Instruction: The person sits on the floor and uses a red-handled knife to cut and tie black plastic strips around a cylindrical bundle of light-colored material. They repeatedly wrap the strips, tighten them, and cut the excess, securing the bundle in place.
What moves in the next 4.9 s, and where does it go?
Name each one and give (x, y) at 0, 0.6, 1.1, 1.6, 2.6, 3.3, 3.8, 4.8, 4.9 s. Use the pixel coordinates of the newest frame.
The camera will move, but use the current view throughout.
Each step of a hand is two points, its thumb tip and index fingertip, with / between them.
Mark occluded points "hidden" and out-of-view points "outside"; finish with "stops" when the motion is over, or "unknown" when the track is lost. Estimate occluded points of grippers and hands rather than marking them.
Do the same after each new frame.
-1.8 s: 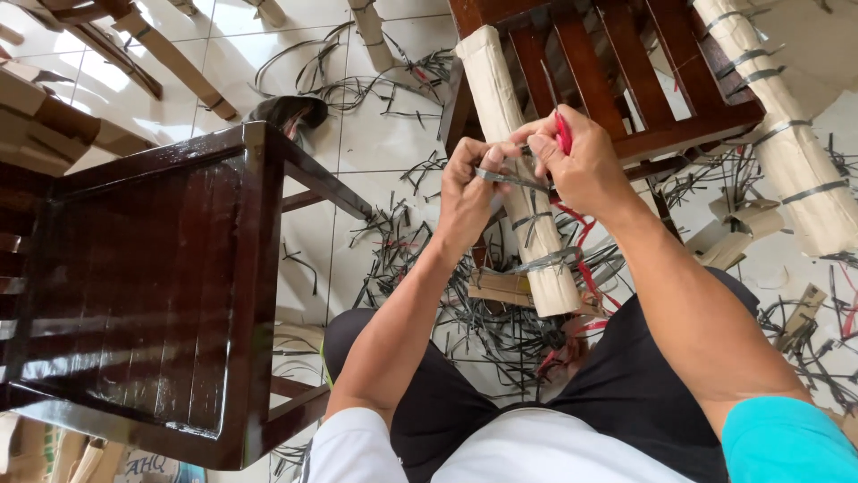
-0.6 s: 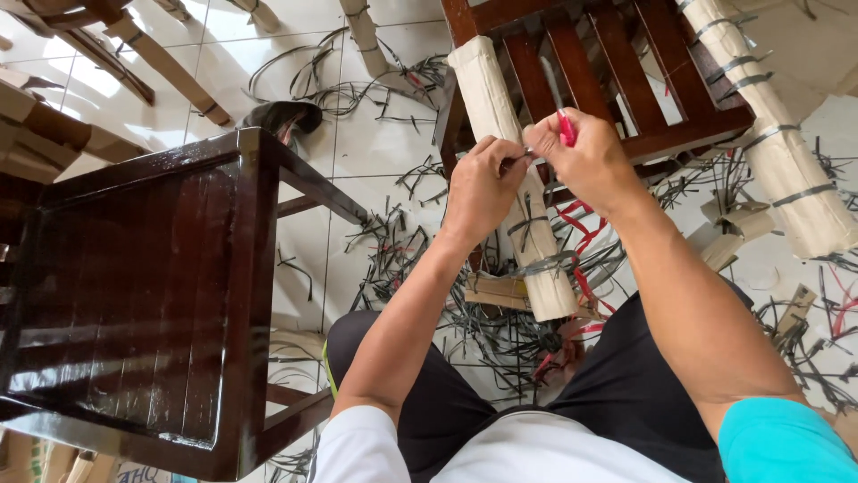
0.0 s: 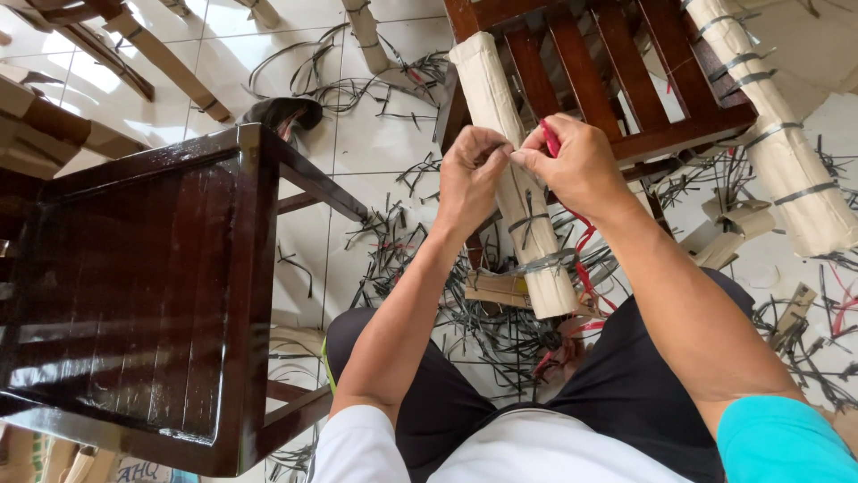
red-handled knife: (548, 131) (529, 135) (524, 134) (536, 127) (538, 126) (563, 148) (521, 157) (571, 172) (575, 174)
long black plastic strip: (512, 158) (513, 159) (509, 159) (513, 159) (515, 158) (510, 171) (507, 172) (530, 191) (531, 192)
left hand: (509, 147)/(505, 141) (506, 166)/(483, 125) (494, 161)/(477, 119) (511, 163)/(506, 156) (491, 166)/(493, 169) (493, 143)/(493, 143) (501, 148)/(504, 150) (521, 194)/(517, 203) (519, 195)/(517, 205)
right hand: (520, 156)/(525, 152) (515, 150)/(511, 151) (510, 152)/(519, 154) (518, 156)/(516, 160) (528, 140)/(550, 139) (561, 160)/(572, 167) (528, 170)/(537, 156) (542, 196)/(540, 206) (546, 195)/(542, 202)

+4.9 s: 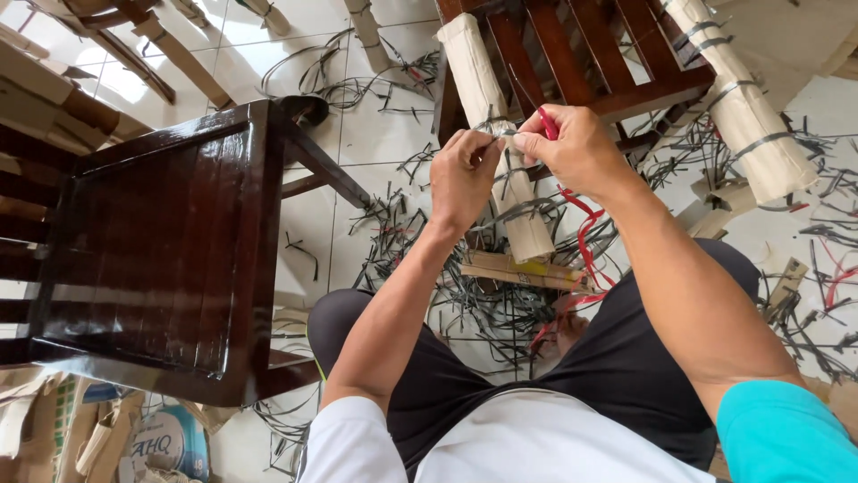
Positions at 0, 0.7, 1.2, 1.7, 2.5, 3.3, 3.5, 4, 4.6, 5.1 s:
red-handled knife: (544, 118) (564, 117) (571, 96) (566, 95) (542, 123) (549, 133) (546, 139) (553, 133) (561, 153) (559, 148)
long black plastic strip: (507, 138) (514, 139) (520, 123) (515, 114) (515, 111) (516, 113) (516, 122) (521, 111) (525, 133) (523, 128)
left hand: (497, 143)/(495, 151) (503, 144)/(502, 154) (502, 150)/(503, 158) (500, 145)/(498, 152) (488, 108)/(473, 111) (486, 112)/(493, 127) (486, 113)/(495, 130) (485, 114)/(495, 126) (485, 113)/(498, 125) (483, 128)/(492, 138)
right hand: (520, 140)/(517, 147) (531, 137)/(539, 153) (533, 116)/(540, 129) (530, 113)/(534, 126) (524, 123)/(529, 137) (526, 131)/(533, 142) (526, 136)/(532, 147) (524, 125)/(528, 137) (536, 145)/(540, 154) (535, 139)/(539, 150)

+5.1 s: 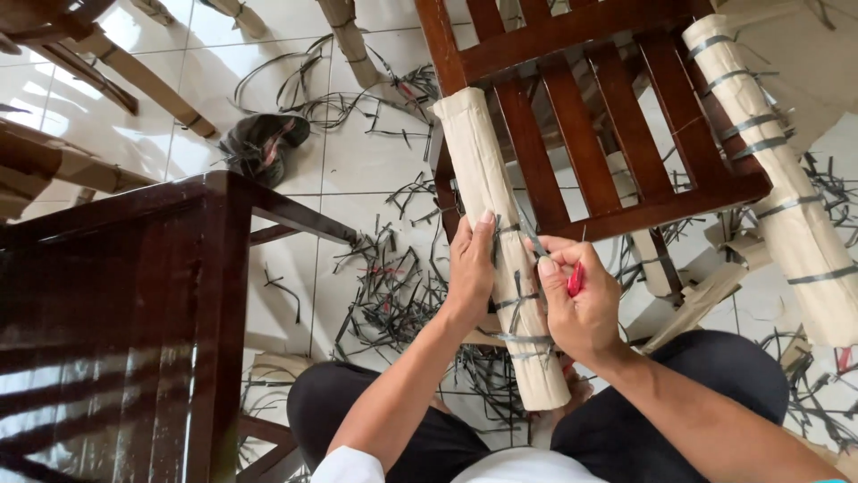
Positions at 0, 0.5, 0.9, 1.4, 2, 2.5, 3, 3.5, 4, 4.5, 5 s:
red-handled knife: (576, 270) (578, 261) (583, 200) (543, 185) (530, 180) (528, 179) (531, 179) (565, 169) (481, 200) (525, 170) (515, 163)
long black plastic strip: (534, 239) (535, 248) (539, 197) (527, 204) (521, 194) (520, 191) (521, 185) (520, 196) (519, 315) (519, 248) (513, 235)
left hand: (483, 215)/(493, 220) (489, 211)/(496, 214) (463, 199)/(479, 201) (501, 208)/(506, 210) (499, 198)/(510, 193) (488, 200)/(505, 192) (494, 196)/(496, 179) (423, 180)/(433, 176) (477, 201)/(490, 202) (476, 196)/(489, 184) (484, 176)/(479, 179)
right hand: (548, 257)/(552, 266) (544, 263)/(550, 270) (572, 213)/(585, 236) (538, 207)/(543, 234) (528, 199)/(538, 223) (532, 203)/(534, 214) (525, 213)/(523, 194) (546, 202)/(534, 172) (468, 227)/(467, 213) (494, 188)/(496, 181) (499, 177)/(512, 183)

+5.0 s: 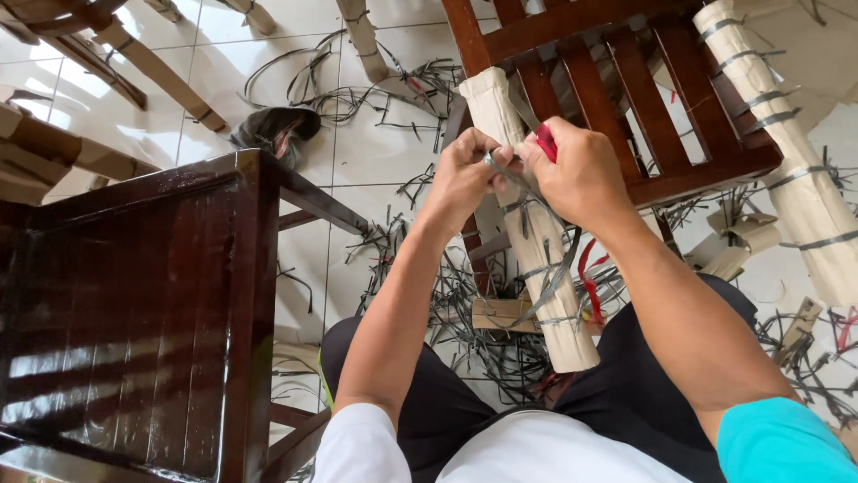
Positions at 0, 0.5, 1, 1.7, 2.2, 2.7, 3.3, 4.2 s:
red-handled knife: (540, 134) (549, 129) (564, 139) (602, 151) (578, 135) (588, 126) (553, 155) (558, 138)
long black plastic strip: (539, 204) (543, 197) (562, 206) (586, 206) (563, 212) (547, 204) (545, 210) (548, 224)
left hand: (511, 146)/(505, 151) (498, 154)/(507, 150) (489, 148)/(491, 142) (479, 140)/(479, 133) (531, 170)/(534, 161) (520, 167)/(535, 173) (535, 165)/(529, 162) (517, 177)/(519, 181)
right hand: (526, 148)/(538, 154) (532, 156)/(527, 152) (557, 165)/(560, 171) (580, 171)/(588, 182) (553, 149)/(553, 129) (559, 137)/(553, 128) (541, 178)/(546, 187) (537, 154)/(534, 155)

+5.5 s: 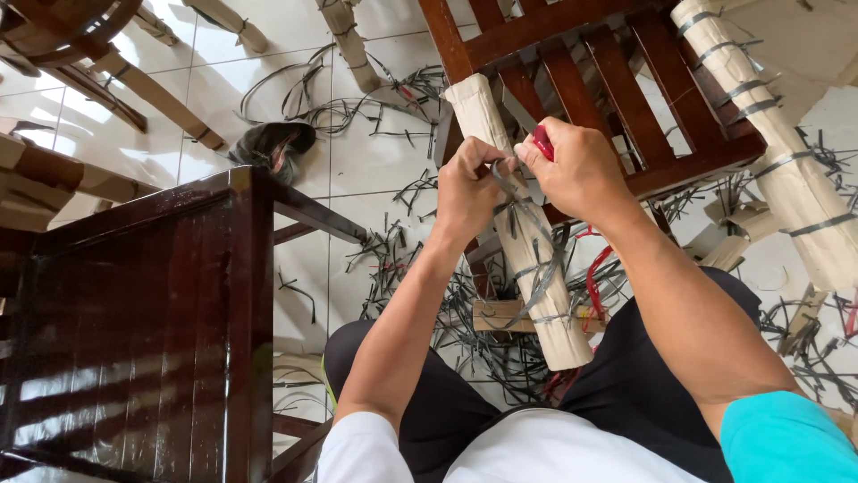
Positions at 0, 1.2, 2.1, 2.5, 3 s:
red-handled knife: (538, 136) (518, 145) (522, 144) (519, 145) (508, 155)
long black plastic strip: (530, 211) (492, 164) (511, 173) (503, 163) (498, 171)
left hand: (516, 159)/(505, 164) (482, 142)/(493, 149) (514, 174)/(512, 164) (495, 151)/(500, 155) (489, 168)/(466, 138)
right hand: (526, 148)/(536, 158) (503, 165)/(509, 162) (512, 154)/(520, 151) (508, 164)/(513, 152) (507, 163)/(514, 165)

